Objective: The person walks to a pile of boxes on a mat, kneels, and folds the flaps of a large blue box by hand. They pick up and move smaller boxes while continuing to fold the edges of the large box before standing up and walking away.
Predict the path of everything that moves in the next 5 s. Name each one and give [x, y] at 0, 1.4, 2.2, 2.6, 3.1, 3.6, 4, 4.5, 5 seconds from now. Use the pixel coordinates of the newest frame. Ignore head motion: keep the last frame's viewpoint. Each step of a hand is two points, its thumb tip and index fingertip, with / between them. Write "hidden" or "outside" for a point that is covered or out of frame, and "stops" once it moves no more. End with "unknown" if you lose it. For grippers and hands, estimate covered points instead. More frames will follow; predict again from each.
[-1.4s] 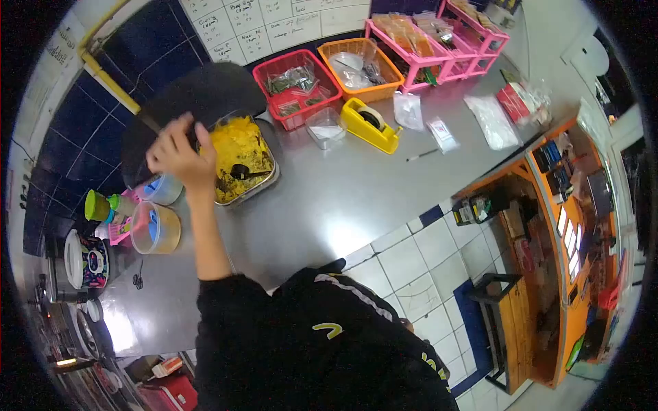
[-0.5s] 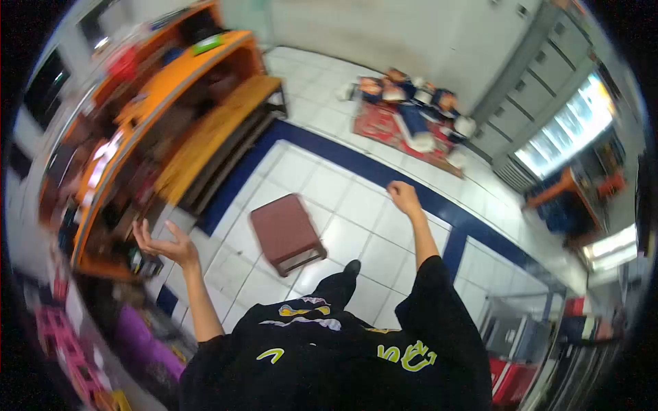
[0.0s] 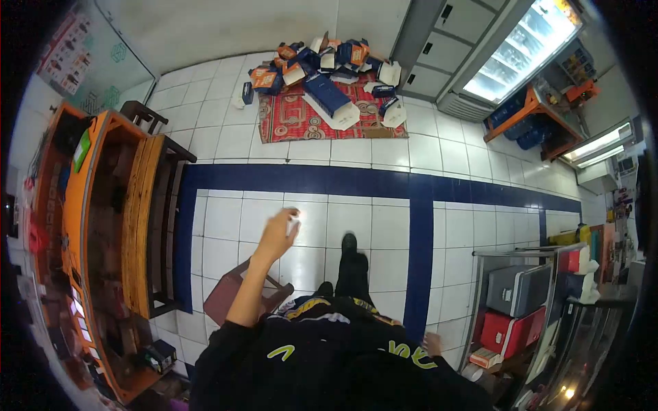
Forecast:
small blue and orange box: [391, 111] [391, 111] [391, 111] [383, 110] [366, 101] [352, 110] [352, 108] [351, 101] [350, 101]
left hand: [295, 229]/[293, 216] [323, 128]/[318, 120] [335, 117]/[323, 109] [336, 117]/[325, 110] [339, 111]/[330, 102] [341, 107]/[341, 101] stops
right hand: [423, 332]/[424, 333] [361, 135]/[362, 138] [403, 113]/[408, 106] [386, 101]/[385, 99] [372, 94]/[371, 90] [358, 103]/[356, 100] [359, 100]/[358, 96] [346, 108]/[345, 103] [345, 108]/[349, 101]

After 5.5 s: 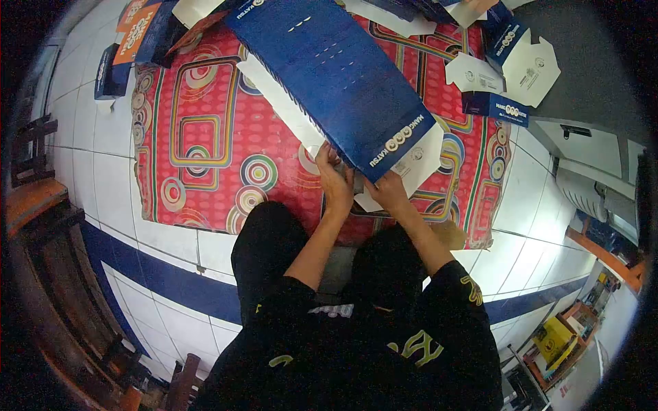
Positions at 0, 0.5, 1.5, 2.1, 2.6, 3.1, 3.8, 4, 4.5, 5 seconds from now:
long stack of nested blue boxes: [329, 77] [330, 77] [332, 76] [333, 74] [328, 71] [331, 77] [332, 74] [339, 77] [342, 73] [344, 70]
small blue and orange box: [398, 143] [396, 143] [397, 140] [396, 148] [389, 157] [389, 153] [390, 152] [397, 155] [398, 155] hidden
small blue and orange box: [492, 101] [492, 101] [492, 101] [492, 101] [492, 101] [492, 101] [492, 101] [495, 106] [502, 146] [400, 174]
left hand: [348, 168]/[326, 144] [353, 169]/[331, 146] [362, 178]/[359, 152] [360, 174]/[358, 153] [363, 169]/[317, 143] [348, 170]/[333, 146] [348, 172]/[327, 144] [366, 169]/[331, 143] [359, 173]/[358, 148] [360, 173]/[362, 155]
right hand: [365, 181]/[366, 172] [391, 160]/[394, 148] [432, 123]/[417, 96] [432, 112]/[418, 92] [405, 85]/[409, 60] [416, 121]/[419, 105] [423, 124]/[426, 106] [491, 103]/[516, 111] [504, 181]/[504, 170] [458, 147]/[455, 129]

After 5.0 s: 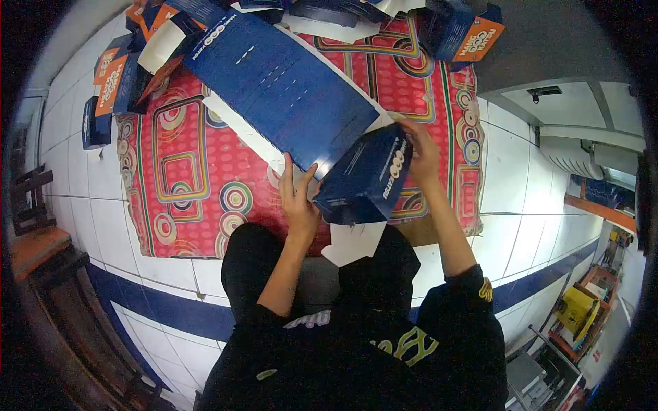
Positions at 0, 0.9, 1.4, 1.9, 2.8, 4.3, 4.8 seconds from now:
small blue and orange box: [368, 177] [367, 146] [362, 145] [362, 141] stops
left hand: [319, 183]/[314, 166] [328, 176]/[326, 158] [328, 175]/[326, 160] [329, 174]/[327, 166] [330, 175]/[318, 159] [333, 177]/[303, 157] [345, 181]/[323, 157]
right hand: [412, 137]/[405, 121] [390, 115]/[392, 105] [389, 147]/[400, 128] [348, 181]/[343, 167] [340, 179]/[334, 167] [379, 119]/[374, 99] [395, 114]/[376, 83]

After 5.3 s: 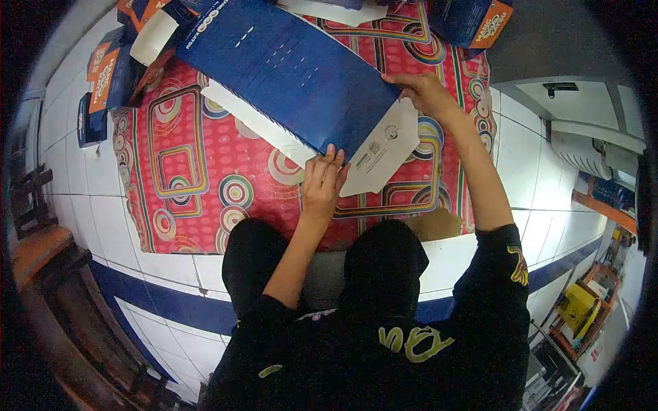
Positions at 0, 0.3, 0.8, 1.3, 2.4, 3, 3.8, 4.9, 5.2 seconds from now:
long stack of nested blue boxes: [290, 74] [288, 78] [274, 75] [287, 69] [299, 70] [292, 67] [286, 80] stops
small blue and orange box: [377, 139] [374, 142] [362, 129] [362, 129] hidden hidden hidden hidden hidden
small blue and orange box: [155, 40] [155, 40] [155, 40] [93, 117] [383, 164] [382, 152] [386, 146] [381, 132] [383, 135]
left hand: [343, 166]/[341, 151] [342, 172]/[334, 156] [171, 85]/[149, 76] [115, 151]/[100, 142] [345, 180]/[354, 157] [342, 170]/[340, 143] [338, 173]/[339, 156] [341, 174]/[341, 163] [344, 169]/[333, 155]
right hand: [404, 92]/[382, 76] [371, 60]/[354, 40] [224, 63]/[224, 20] [206, 61]/[214, 28] [414, 147]/[419, 136] [400, 113]/[398, 103] [376, 185]/[381, 162] [357, 175]/[358, 164] [372, 181]/[385, 164]

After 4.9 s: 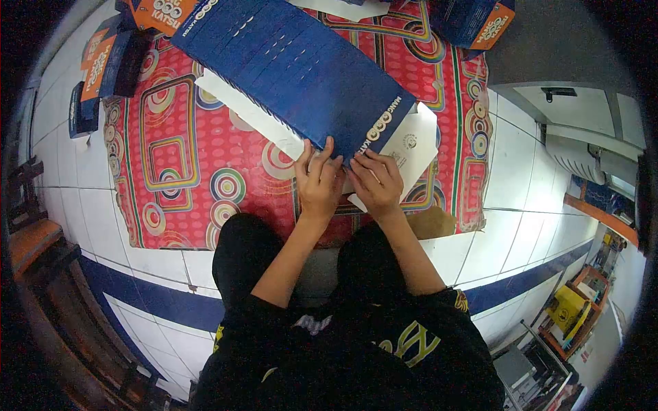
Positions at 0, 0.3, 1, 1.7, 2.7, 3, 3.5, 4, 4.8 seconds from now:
long stack of nested blue boxes: [285, 70] [284, 70] [285, 77] [289, 75] [298, 71] [298, 70] [296, 74] [298, 68] [298, 63]
small blue and orange box: [380, 127] [382, 131] [381, 131] [377, 132] [383, 142] [381, 153] [376, 152] [380, 146] [384, 142]
small blue and orange box: [475, 23] [475, 23] [475, 23] [475, 23] [475, 23] [475, 23] [475, 23] [475, 23] [473, 67]
left hand: [338, 169]/[338, 158] [341, 164]/[331, 149] [333, 166]/[309, 146] [339, 169]/[306, 145] [344, 171]/[345, 148] [352, 172]/[322, 147] [334, 167]/[302, 141] [338, 164]/[303, 144] [342, 169]/[346, 148]
right hand: [354, 171]/[356, 159] [369, 177]/[383, 160] [346, 176]/[346, 164] [393, 112]/[390, 92] [411, 94]/[394, 77] [371, 74]/[363, 50] [394, 113]/[391, 99] [403, 91]/[398, 79] [487, 81]/[509, 81]

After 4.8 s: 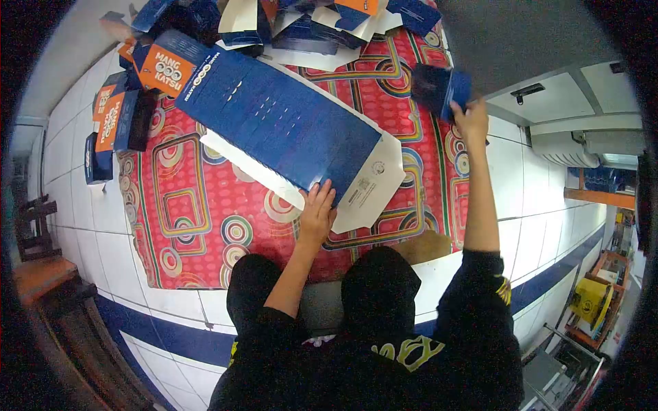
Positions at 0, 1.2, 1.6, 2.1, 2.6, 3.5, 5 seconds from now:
small blue and orange box: [442, 91] [373, 177] [369, 171] stops
left hand: [333, 207]/[333, 189] [335, 209]/[334, 193] [335, 210]/[334, 200] [334, 210]/[332, 200] [333, 205]/[308, 192] stops
right hand: [453, 103]/[474, 96] [364, 218]/[376, 192] [354, 214]/[351, 196] [351, 212]/[353, 193] [354, 218]/[357, 210] [383, 162]/[388, 143] [394, 160]/[390, 146]

